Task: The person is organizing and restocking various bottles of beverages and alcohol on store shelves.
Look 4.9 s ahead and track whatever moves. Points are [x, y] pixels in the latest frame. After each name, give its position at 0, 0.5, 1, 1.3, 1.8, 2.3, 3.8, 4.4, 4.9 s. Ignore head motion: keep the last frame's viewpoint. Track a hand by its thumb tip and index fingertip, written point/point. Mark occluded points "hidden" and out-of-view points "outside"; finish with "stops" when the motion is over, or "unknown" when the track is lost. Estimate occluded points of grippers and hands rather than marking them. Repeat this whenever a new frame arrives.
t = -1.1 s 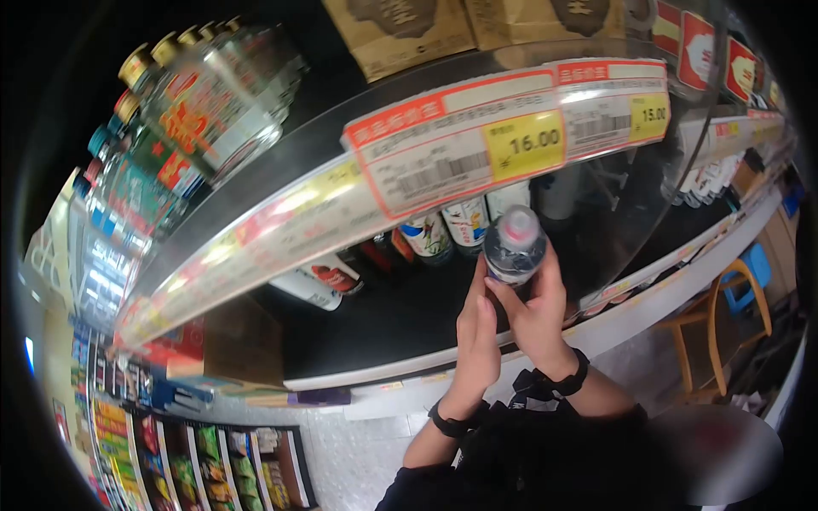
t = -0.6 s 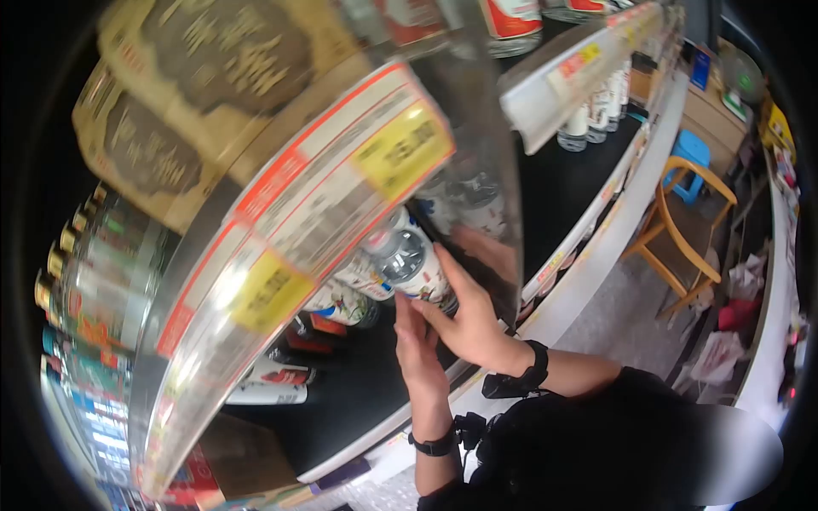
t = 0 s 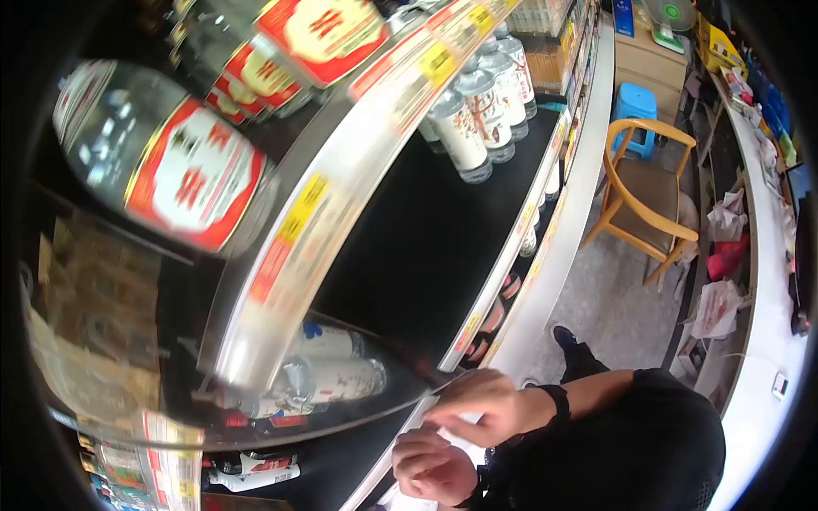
small clear bottle with orange-patterned white label: [459, 133] [459, 133] [459, 133] [453, 175] [447, 218] [489, 295] [316, 431] hidden hidden
left hand: [424, 477]/[445, 452] [459, 173]/[449, 172] [426, 151]/[428, 150] [416, 202]/[421, 187] [441, 257]/[421, 235] [506, 389]/[438, 337] [334, 496]/[311, 456] [319, 481]/[308, 433] [320, 479]/[309, 449]
right hand: [443, 410]/[432, 407] [523, 168]/[521, 148] [487, 168]/[484, 130] [489, 193]/[482, 156] [457, 247]/[451, 200] [484, 361]/[483, 314] [327, 467]/[312, 431] [337, 458]/[324, 417] [347, 457]/[341, 416]

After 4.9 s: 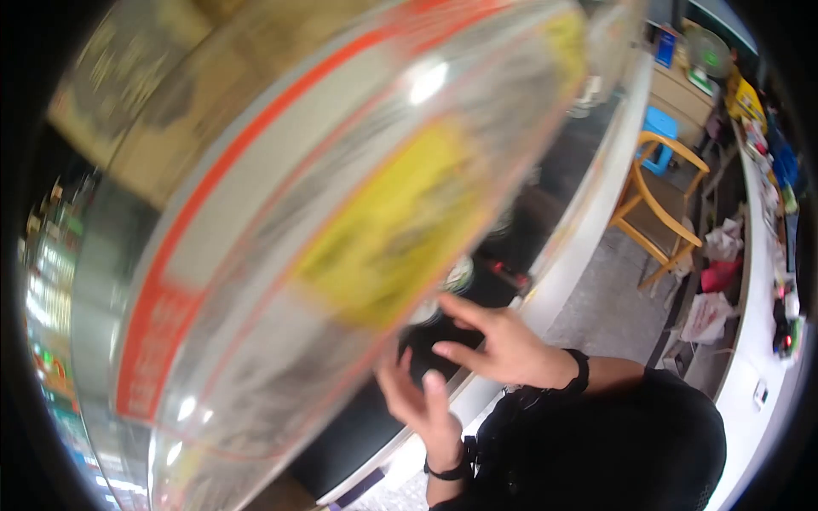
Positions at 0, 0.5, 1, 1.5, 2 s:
small clear bottle with red-patterned white label: [565, 77] [565, 77] [564, 72] [568, 87] [570, 110]
left hand: [417, 386]/[383, 352] [634, 236]/[619, 245] [590, 100]/[581, 104] [589, 68]/[552, 69] [608, 112]/[566, 88]
right hand: [437, 361]/[432, 304] [586, 236]/[576, 220] [577, 85]/[583, 64] [575, 95]/[576, 72] [569, 136]/[562, 108]

